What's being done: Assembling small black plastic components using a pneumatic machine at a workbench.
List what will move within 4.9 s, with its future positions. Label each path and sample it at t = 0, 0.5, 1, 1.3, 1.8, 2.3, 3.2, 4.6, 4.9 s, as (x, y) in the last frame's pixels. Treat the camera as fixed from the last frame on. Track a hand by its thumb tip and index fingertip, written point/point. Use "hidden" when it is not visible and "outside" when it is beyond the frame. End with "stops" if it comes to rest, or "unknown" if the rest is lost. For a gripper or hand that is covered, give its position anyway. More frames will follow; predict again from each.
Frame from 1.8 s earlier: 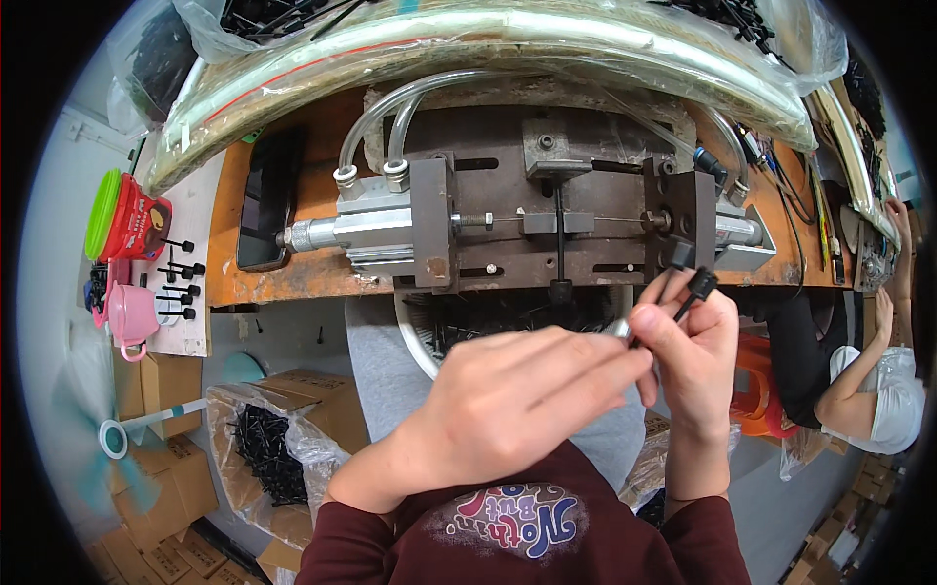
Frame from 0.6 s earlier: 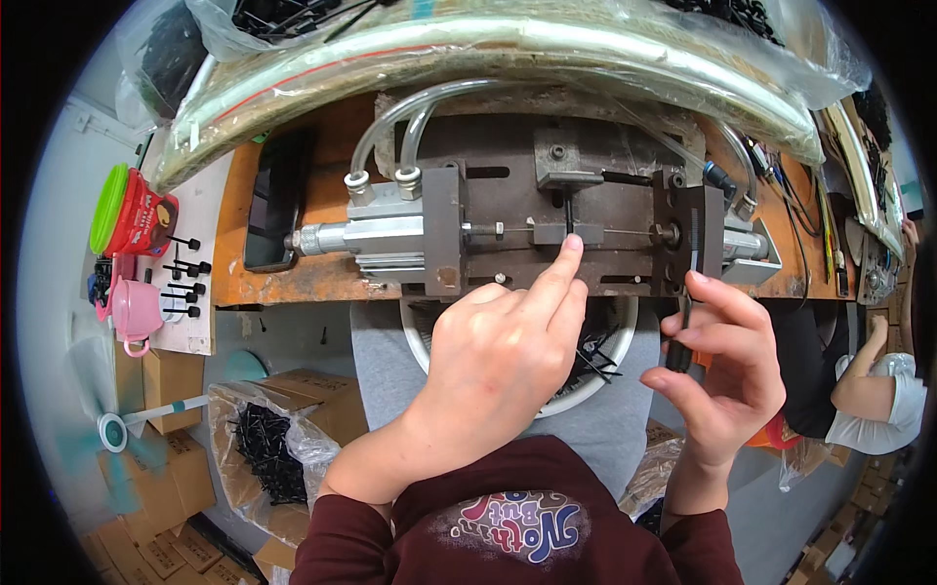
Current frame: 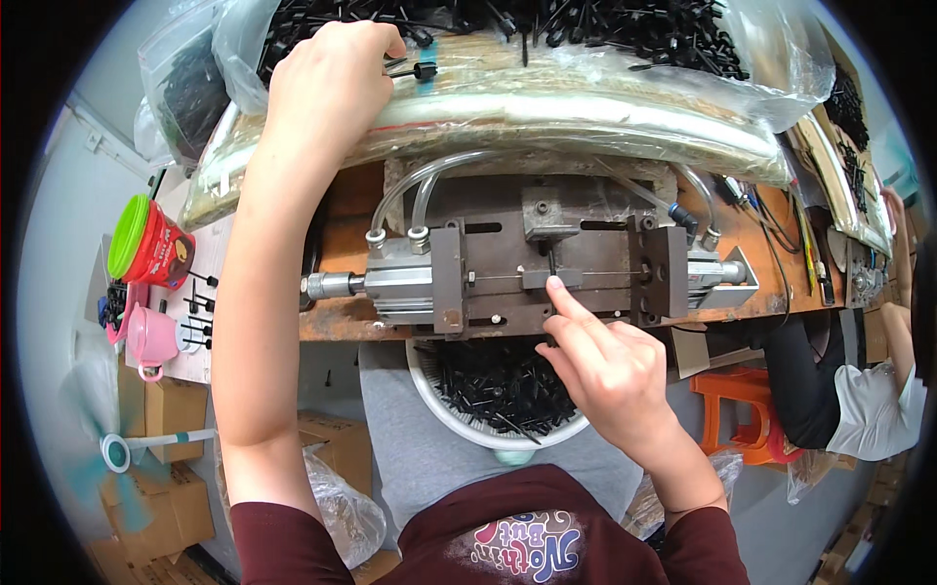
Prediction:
black plastic applicator wand: (553, 269) (556, 305) hidden hidden hidden hidden hidden hidden hidden
black plastic applicator wand: (413, 70) (472, 187) (500, 285) (524, 298) (533, 322) (540, 277) (554, 295) hidden hidden
black plastic applicator wand: hidden hidden hidden hidden hidden (566, 47) (576, 191) (543, 273) (550, 260)
bunch of black plastic wands: hidden hidden hidden hidden (526, 49) (508, 58) (524, 60) stops
left hand: (376, 64)/(390, 39) (475, 271)/(501, 212) (494, 397)/(521, 360) (510, 406)/(538, 371) (519, 421)/(545, 391) (541, 373)/(551, 341) (576, 373)/(568, 273) (540, 353)/(546, 326) (552, 348)/(555, 321)
right hand: (553, 350)/(561, 333) (608, 77)/(620, 57) (589, 13)/outside (591, 11)/outside (597, 61)/(562, 19) (566, 61)/(552, 38) (635, 198)/(613, 176) (569, 430)/(565, 398) (571, 428)/(567, 394)

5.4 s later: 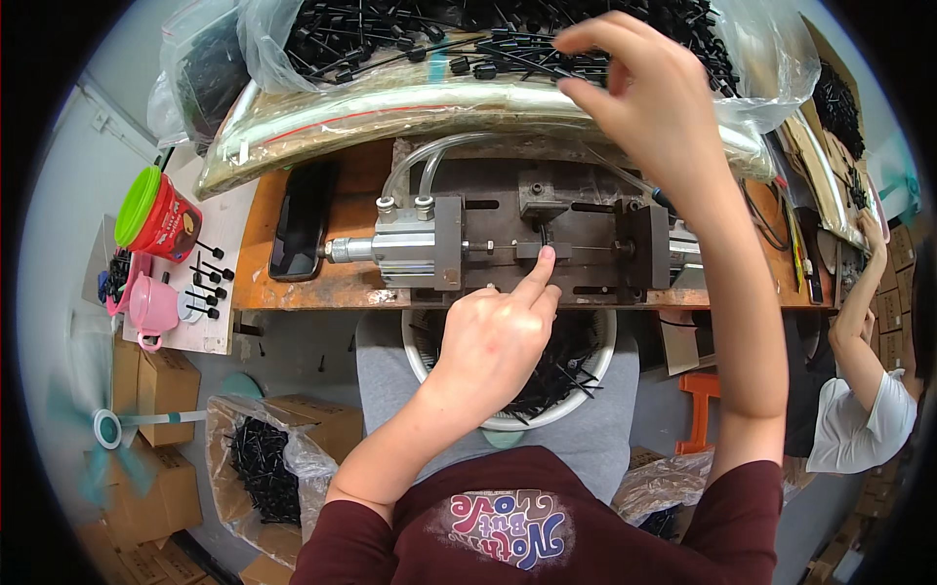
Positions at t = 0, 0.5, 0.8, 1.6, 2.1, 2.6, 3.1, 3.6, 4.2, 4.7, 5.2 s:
bunch of black plastic wands: (512, 56) (497, 54) (525, 93) (625, 288) (654, 298) (624, 317) (648, 289) (642, 300) (677, 274) (618, 290) (541, 241)
black plastic applicator wand: hidden hidden hidden (559, 354) (541, 245) (541, 276) hidden hidden hidden hidden hidden
black plastic applicator wand: hidden hidden hidden hidden hidden (585, 360) (540, 258) (541, 268) hidden hidden hidden
black plastic applicator wand: hidden hidden hidden hidden hidden hidden hidden (606, 335) (541, 251) (536, 246) hidden
left hand: (539, 321)/(542, 298) (552, 410)/(554, 385) (555, 417)/(552, 380) (539, 383)/(558, 337) (539, 325)/(542, 301) (571, 394)/(597, 346) (536, 338)/(544, 311) (574, 354)/(595, 310) (541, 328)/(543, 300) (554, 329)/(555, 289) (496, 68)/(465, 47)
right hand: (577, 74)/(576, 51) (523, 52)/(517, 42) outside (632, 251)/(618, 246) (665, 276)/(656, 279) (622, 299)/(618, 300) (666, 279)/(643, 271) (650, 295)/(635, 291) (743, 302)/(678, 224) (601, 343)/(618, 309) (540, 320)/(550, 305)

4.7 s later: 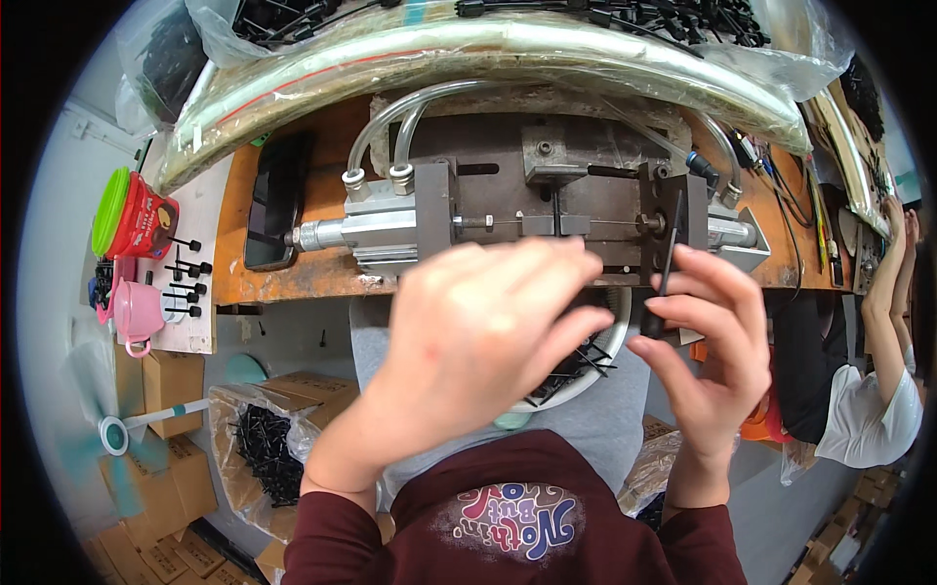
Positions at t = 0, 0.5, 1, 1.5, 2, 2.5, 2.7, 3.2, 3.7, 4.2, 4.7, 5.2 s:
bunch of black plastic wands: (662, 285) (562, 214) (564, 252) hidden hidden hidden hidden hidden hidden hidden hidden hidden
black plastic applicator wand: hidden outside (467, 93) (565, 219) (561, 208) hidden hidden hidden hidden hidden hidden hidden
bunch of black plastic wands: hidden hidden hidden outside (553, 92) (614, 316) (638, 340) (700, 352) (637, 390) (623, 395) (626, 390) (640, 385)
black plastic applicator wand: hidden hidden hidden hidden hidden (570, 319) (577, 335) (561, 217) (560, 240) hidden hidden hidden
black plastic applicator wand: hidden hidden hidden hidden hidden hidden hidden hidden hidden (523, 256) (535, 216) (546, 213)
left hand: (576, 322)/(580, 275) (499, 2)/outside (477, 184)/(468, 96) (563, 320)/(567, 292) (561, 311)/(561, 283) (559, 368)/(565, 290) (564, 378)/(568, 325) (559, 309)/(561, 284) (601, 392)/(614, 343) (530, 338)/(544, 299) (530, 297)/(537, 274) (545, 303)/(548, 272)
right hand: (630, 339)/(655, 302) (559, 305)/(571, 289) (580, 124)/(595, 82) (550, 2)/outside outside (571, 291)/(551, 230) (608, 316)/(589, 241) (665, 298)/(670, 252) (619, 356)/(624, 312) (607, 348)/(628, 304) (630, 347)/(649, 304) (651, 335)/(663, 301)

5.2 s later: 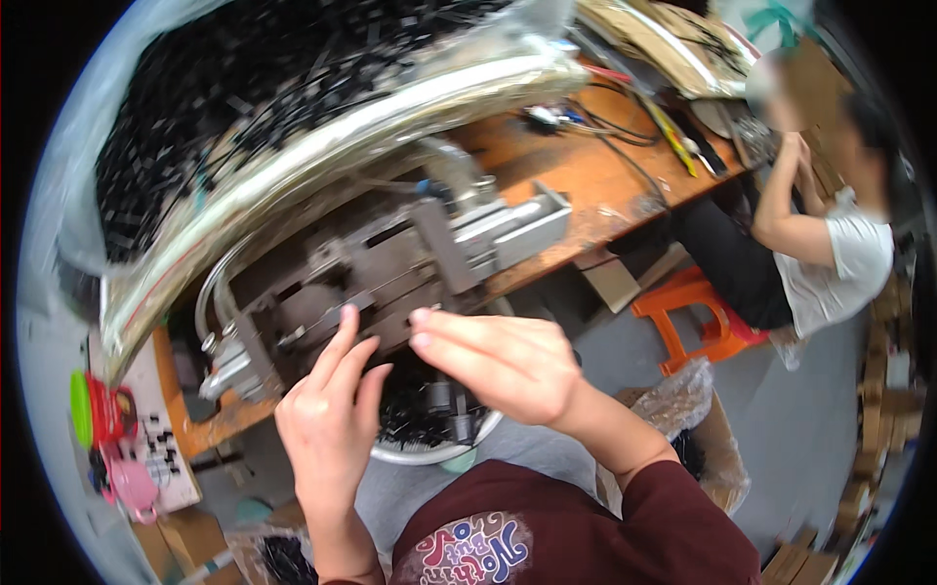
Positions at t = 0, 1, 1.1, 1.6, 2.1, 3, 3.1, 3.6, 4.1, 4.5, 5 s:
bunch of black plastic wands: (451, 407) (462, 318) (435, 323) (358, 307) (348, 305) hidden hidden hidden hidden hidden hidden
black plastic applicator wand: hidden hidden hidden hidden (175, 182) (360, 302) (359, 298) (357, 290) hidden hidden hidden
bunch of black plastic wands: hidden hidden hidden hidden hidden (255, 114) (246, 117) (290, 167) (381, 263) (438, 254) (462, 317)
black plastic applicator wand: hidden hidden hidden hidden hidden hidden hidden hidden (345, 328) (364, 395) (360, 296)
left hand: (380, 369)/(366, 346) (394, 370)/(379, 347) (393, 370)/(378, 347) (204, 190)/(192, 162) (178, 207)/(174, 185) (408, 379)/(385, 360) (406, 371)/(385, 357) (402, 363)/(382, 351) (366, 411)/(326, 348) (393, 451)/(361, 411) (400, 369)/(381, 347)
right hand: (452, 359)/(425, 335) (432, 393)/(441, 328) (432, 372)/(427, 341) (397, 372)/(390, 356) (387, 375)/(372, 346) (268, 124)/(259, 114) (250, 110)/(240, 89) outside (376, 277)/(371, 239) (428, 265)/(433, 220) (435, 318)/(441, 295)

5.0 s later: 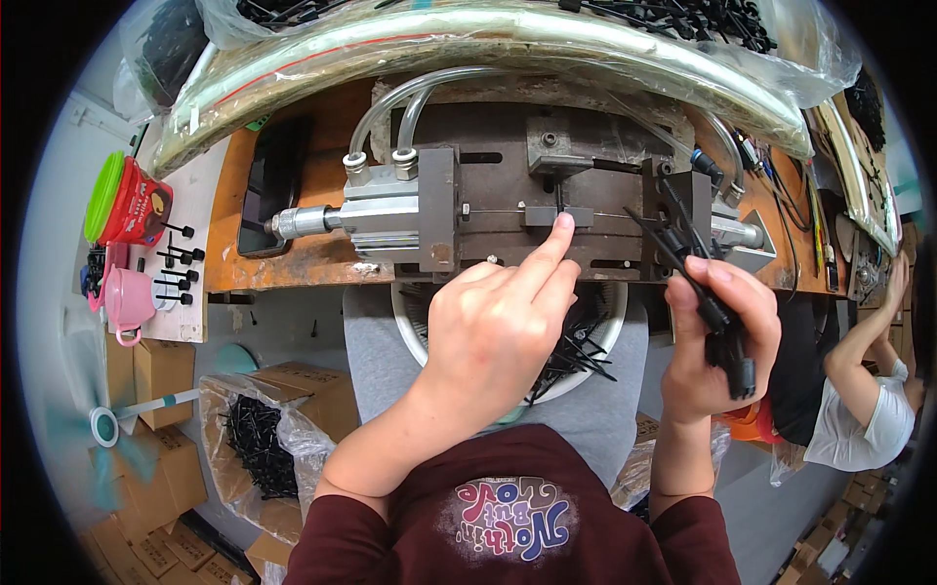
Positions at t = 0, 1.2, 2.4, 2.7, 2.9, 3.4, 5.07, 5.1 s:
bunch of black plastic wands: (706, 300) (674, 309) (693, 279) (682, 269) (652, 269) (718, 280) (645, 274) (640, 269)
black plastic applicator wand: hidden hidden (559, 208) (560, 245) (560, 245) hidden hidden hidden
black plastic applicator wand: hidden hidden hidden (647, 309) (641, 290) (559, 221) hidden hidden
left hand: (559, 305)/(560, 274) (551, 304)/(553, 273) (563, 305)/(559, 276) (584, 354)/(612, 322) (591, 371)/(624, 340) (562, 317)/(558, 286) (536, 230)/(541, 184) (528, 186)/(531, 140)
right hand: (662, 282)/(711, 271) (646, 304)/(665, 294) (697, 291)/(695, 257) (683, 281)/(668, 255) (639, 286)/(617, 272) (710, 293)/(713, 249) (614, 351)/(642, 315) (611, 343)/(629, 310)

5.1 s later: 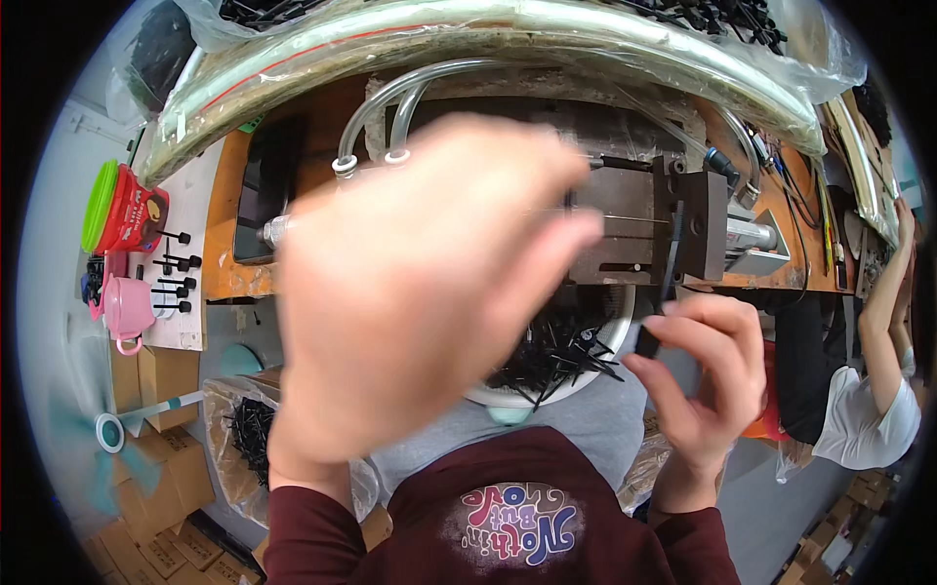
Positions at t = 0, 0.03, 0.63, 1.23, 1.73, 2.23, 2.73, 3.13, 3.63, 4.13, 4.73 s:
bunch of black plastic wands: (663, 292) (657, 285) (567, 207) (600, 265) hidden hidden hidden hidden hidden hidden hidden
black plastic applicator wand: hidden hidden hidden (584, 55) (565, 293) (562, 230) (563, 205) (564, 212) hidden hidden hidden
bunch of black plastic wands: hidden hidden hidden hidden outside outside outside outside (627, 310) (736, 332) (700, 357)
black plastic applicator wand: hidden hidden hidden hidden hidden hidden hidden hidden (611, 276) (566, 214) (566, 254)
left hand: (541, 239)/(546, 187) (532, 190)/(533, 137) outside (517, 126)/(519, 68) (555, 375)/(569, 321) (566, 336)/(566, 309) (569, 311)/(567, 285) (572, 322)/(567, 294) (571, 370)/(592, 327) (561, 321)/(568, 293) (601, 377)/(655, 319)
right hand: (624, 363)/(655, 327) (621, 354)/(641, 321) (569, 309)/(574, 290) (753, 23)/outside outside outside outside unknown

